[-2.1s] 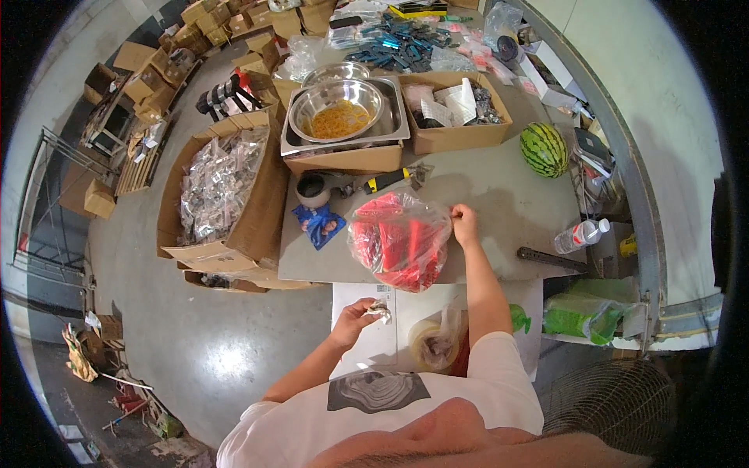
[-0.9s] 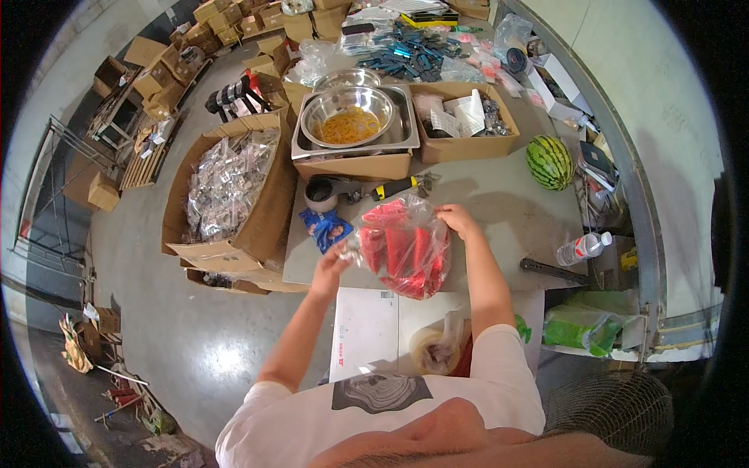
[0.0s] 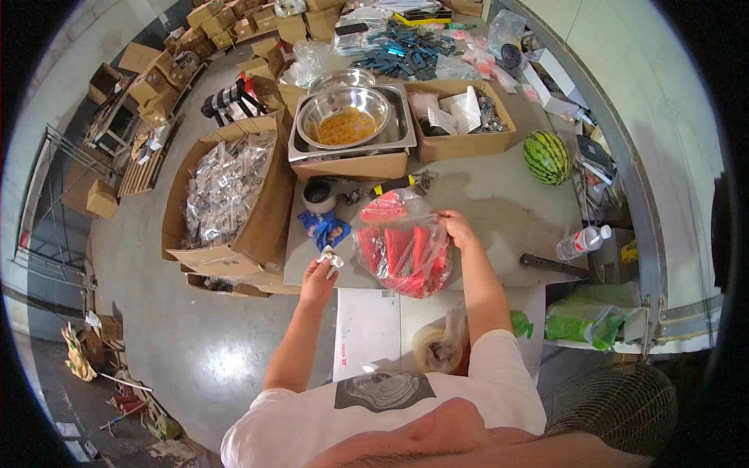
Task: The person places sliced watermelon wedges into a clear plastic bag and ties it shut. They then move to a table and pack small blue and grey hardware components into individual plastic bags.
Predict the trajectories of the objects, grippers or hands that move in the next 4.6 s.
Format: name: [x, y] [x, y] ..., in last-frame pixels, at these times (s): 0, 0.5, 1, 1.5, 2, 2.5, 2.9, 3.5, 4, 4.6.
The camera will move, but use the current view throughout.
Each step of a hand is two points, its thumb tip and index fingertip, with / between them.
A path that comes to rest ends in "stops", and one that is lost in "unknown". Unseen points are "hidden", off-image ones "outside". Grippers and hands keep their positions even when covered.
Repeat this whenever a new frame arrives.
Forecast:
crumpled white tissue: [331, 257] [320, 280] [358, 217] [365, 216] [333, 245] [321, 343] [267, 344] [146, 320] [141, 278] [123, 264]
left hand: [326, 261]/[326, 255] [316, 283]/[317, 278] [357, 215]/[360, 215] [361, 214]/[366, 211] [328, 253]/[327, 246] [321, 349]/[316, 350] [260, 349]/[264, 344] [146, 326]/[143, 325] [134, 309]/[134, 306] [102, 302]/[102, 301]
right hand: [436, 219]/[431, 213] [436, 215]/[440, 210] [441, 218]/[436, 210] [440, 212]/[435, 213] [456, 212]/[457, 210] [402, 319]/[404, 309] [288, 340]/[293, 331] [150, 325]/[149, 318] [142, 280]/[142, 279] [125, 264]/[124, 262]

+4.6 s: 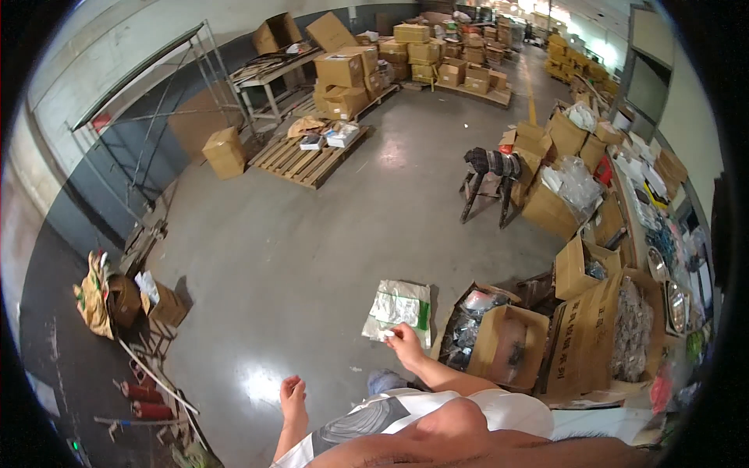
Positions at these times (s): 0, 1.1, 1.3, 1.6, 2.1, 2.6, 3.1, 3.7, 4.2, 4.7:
crumpled white tissue: [386, 335] [385, 182] [408, 177] [454, 184] [529, 128] [539, 105] hidden hidden hidden hidden
left hand: [305, 383]/[300, 379] [308, 220]/[306, 223] [338, 176]/[337, 178] [397, 177]/[396, 177] [438, 178]/[435, 179] [473, 172]/[468, 175] [523, 168]/[520, 170] [600, 177]/[596, 183] [625, 183]/[631, 183] [645, 158]/[650, 170]
right hand: [393, 337]/[393, 333] [384, 184]/[387, 184] [408, 179]/[411, 179] [453, 185]/[456, 186] [528, 131]/[530, 131] [543, 115]/[545, 113] [566, 191]/[569, 194] [618, 203]/[614, 208] [642, 184]/[635, 177] [654, 187]/[652, 180]

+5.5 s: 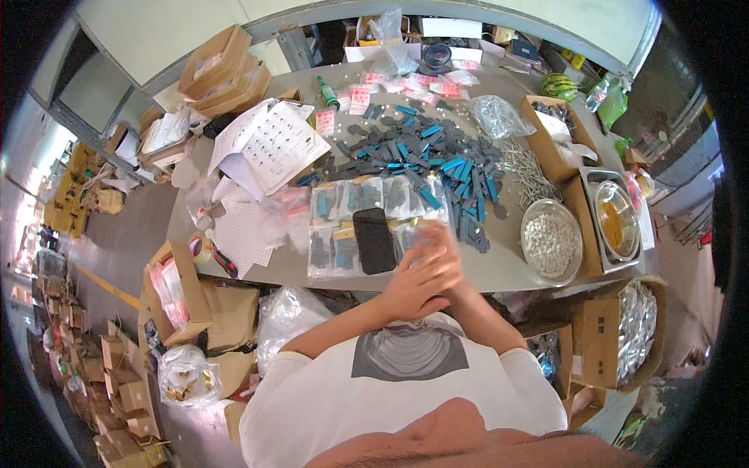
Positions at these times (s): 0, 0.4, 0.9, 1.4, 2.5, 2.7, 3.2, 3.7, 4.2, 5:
black smartphone: [373, 240] [374, 238] [372, 238] [353, 234] [279, 227] stops
left hand: [445, 291]/[452, 272] [384, 244]/[367, 223] [394, 263]/[371, 233] [356, 251]/[323, 220] [342, 233]/[335, 228] [359, 241]/[368, 239] [364, 259]/[366, 258] [427, 248]/[424, 237] [407, 257]/[406, 244] [452, 227]/[448, 222]
right hand: [433, 239]/[433, 224] [427, 218]/[427, 197] [438, 174]/[441, 158] [453, 237]/[459, 230] [395, 220]/[393, 215] [377, 239]/[373, 234] [503, 223]/[502, 218] [543, 220]/[544, 214] [445, 239]/[449, 247] [442, 240]/[440, 239]

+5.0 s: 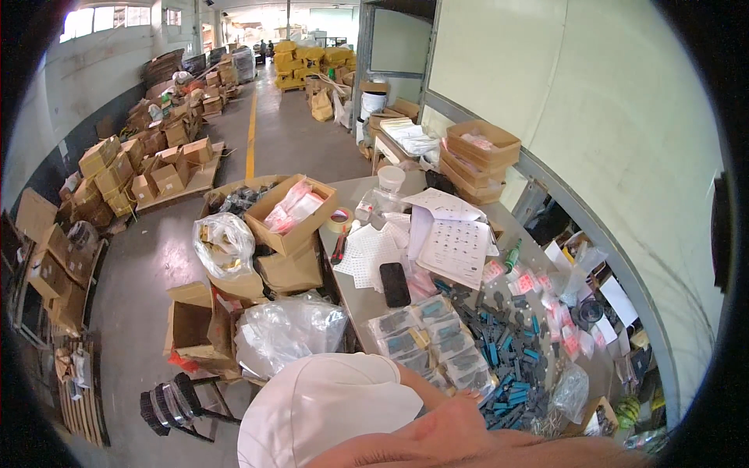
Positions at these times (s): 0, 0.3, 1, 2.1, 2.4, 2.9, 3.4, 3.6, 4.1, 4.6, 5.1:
stack of clear gold-topped pouches: hidden hidden hidden hidden hidden [491, 392] [481, 381] [481, 382] [483, 393] [476, 410] [463, 421]
left hand: [466, 418]/[467, 413] [465, 416]/[467, 411] [478, 401]/[475, 397] [463, 392]/[463, 385] [475, 411]/[481, 403] [448, 416]/[473, 402] [459, 396]/[465, 395] [457, 397]/[462, 399] [433, 404]/[452, 407] [439, 417]/[468, 403] [427, 424]/[467, 413]
right hand: [449, 417]/[449, 415] [452, 411]/[452, 409] [455, 405]/[456, 402] [462, 400]/[463, 396] [465, 401]/[467, 397] [472, 400]/[475, 395] [481, 403]/[486, 398] [483, 406]/[488, 401] [488, 410]/[488, 409] [501, 402]/[498, 404] [497, 403]/[489, 404]

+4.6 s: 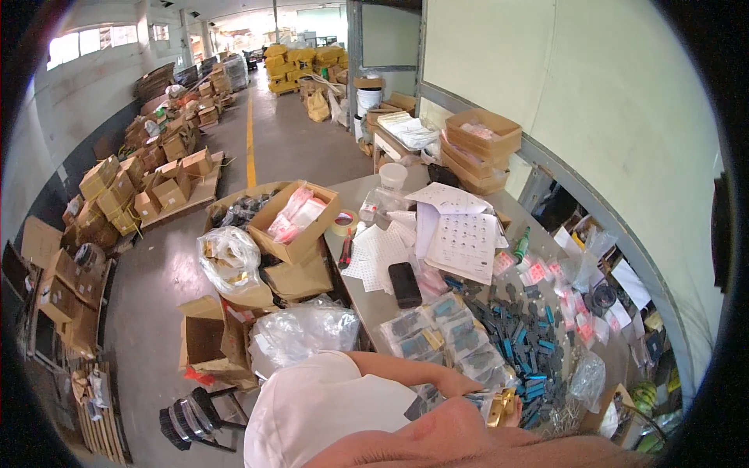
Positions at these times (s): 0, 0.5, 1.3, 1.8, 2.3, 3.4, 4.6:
stack of clear gold-topped pouches: [491, 407] [479, 420] [476, 412] [490, 378] [487, 366] hidden hidden
single clear gold-topped pouch: hidden hidden hidden hidden hidden [522, 372] [505, 363]
left hand: [455, 417]/[484, 401] [444, 425]/[483, 411] [454, 415]/[472, 414] [476, 392]/[485, 373] [471, 373]/[472, 355] [522, 371]/[526, 369] [508, 363]/[506, 367]
right hand: [517, 397]/[514, 400] [513, 399]/[504, 400] [544, 447]/[542, 447] outside [505, 377]/[511, 368] [546, 386]/[539, 385] [500, 382]/[503, 380]

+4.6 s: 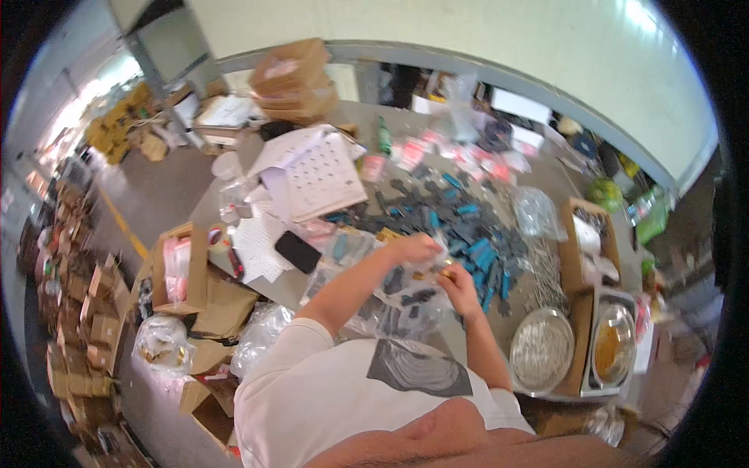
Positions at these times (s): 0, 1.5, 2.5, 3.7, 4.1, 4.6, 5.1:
single clear gold-topped pouch: [437, 257] [464, 253] [448, 251] [461, 255] [463, 262] [477, 247] [470, 259]
left hand: [440, 255]/[443, 258] [470, 254]/[461, 256] [454, 255]/[465, 249] [454, 260]/[449, 262] [466, 263]/[453, 264] [478, 259]/[470, 260] [469, 265]/[466, 264]
right hand: [442, 279]/[445, 275] [482, 253]/[474, 252] [428, 277]/[428, 271] [477, 254]/[478, 260] [473, 246]/[475, 252] [501, 245]/[496, 242] [512, 247]/[504, 252]

